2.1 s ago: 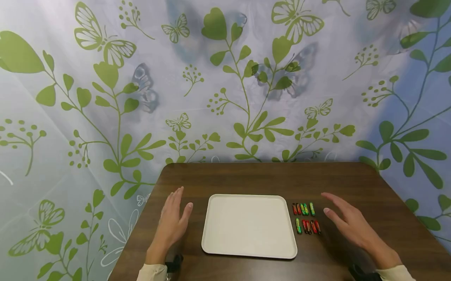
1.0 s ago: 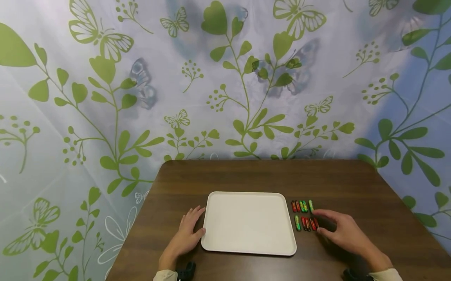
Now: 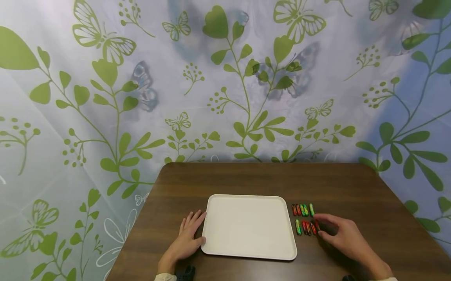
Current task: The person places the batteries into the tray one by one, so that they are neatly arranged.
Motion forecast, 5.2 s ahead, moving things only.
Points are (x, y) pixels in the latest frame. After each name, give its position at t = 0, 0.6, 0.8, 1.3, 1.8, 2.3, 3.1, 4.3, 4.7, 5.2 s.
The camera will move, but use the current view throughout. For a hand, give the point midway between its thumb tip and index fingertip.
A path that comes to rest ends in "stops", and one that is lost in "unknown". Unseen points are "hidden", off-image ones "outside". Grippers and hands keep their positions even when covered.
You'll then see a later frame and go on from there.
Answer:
red and black battery: (317, 226) (282, 210) (269, 208) (245, 205) (223, 211) (209, 216) (203, 219) (218, 218) stops
right hand: (318, 226) (286, 211) (272, 208) (248, 205) (228, 211) (213, 217) (207, 219) (246, 211) (270, 213) (293, 219)

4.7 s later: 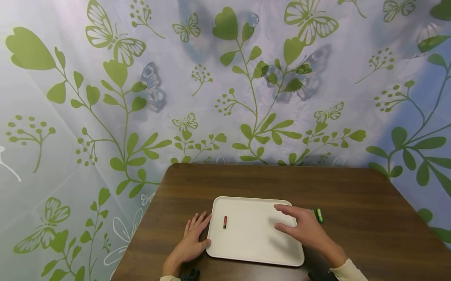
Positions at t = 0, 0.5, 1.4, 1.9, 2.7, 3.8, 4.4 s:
red and black battery: (321, 234) (321, 234) (321, 234) (321, 234) (314, 228) (280, 218) (260, 217)
right hand: (278, 217) (301, 224) (322, 234) (322, 234) (316, 226) (283, 219) (262, 217)

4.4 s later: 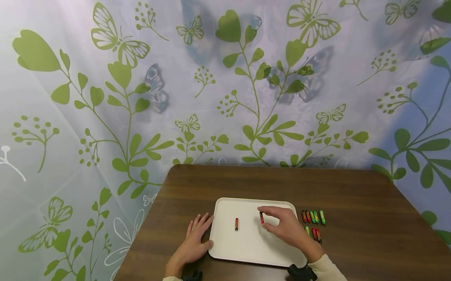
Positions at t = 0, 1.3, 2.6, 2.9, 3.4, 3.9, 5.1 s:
red and black battery: (237, 224) (231, 224) (216, 223) stops
red and black battery: (262, 219) (234, 223) (219, 223) stops
right hand: (264, 218) (235, 224) (220, 223) (225, 221) (238, 221) (260, 226) (315, 236)

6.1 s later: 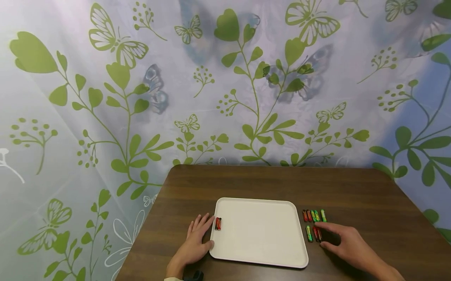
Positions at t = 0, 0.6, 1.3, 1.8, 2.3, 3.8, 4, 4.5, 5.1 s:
red and black battery: (319, 234) (320, 235) (320, 231) (299, 221) (282, 217) (236, 216) (233, 218) (224, 223) (222, 223)
right hand: (321, 236) (322, 236) (322, 232) (302, 224) (286, 218) (238, 217) (235, 218) (226, 223) (222, 224)

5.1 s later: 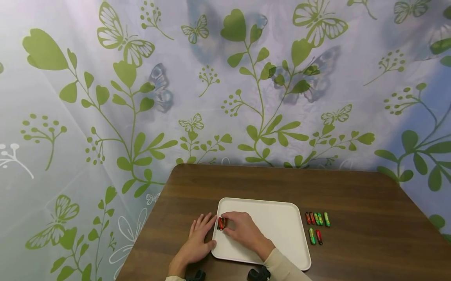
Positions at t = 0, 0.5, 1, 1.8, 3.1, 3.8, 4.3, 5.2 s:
red and black battery: (319, 237) (319, 237) (319, 237) (319, 237) (319, 237) (319, 236) (319, 234) (276, 221)
right hand: (225, 225) (229, 223) (245, 221) (274, 227) (319, 237) (321, 237) (321, 236) (278, 222)

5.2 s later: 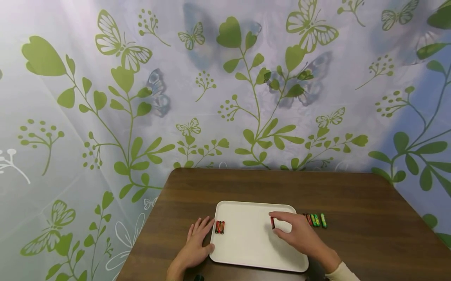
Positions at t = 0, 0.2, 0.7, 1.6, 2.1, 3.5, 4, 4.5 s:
red and black battery: (273, 222) (264, 222) (249, 221) (229, 224) (227, 225) stops
right hand: (275, 224) (267, 223) (251, 222) (231, 225) (226, 227) (262, 230) (286, 234) (307, 236)

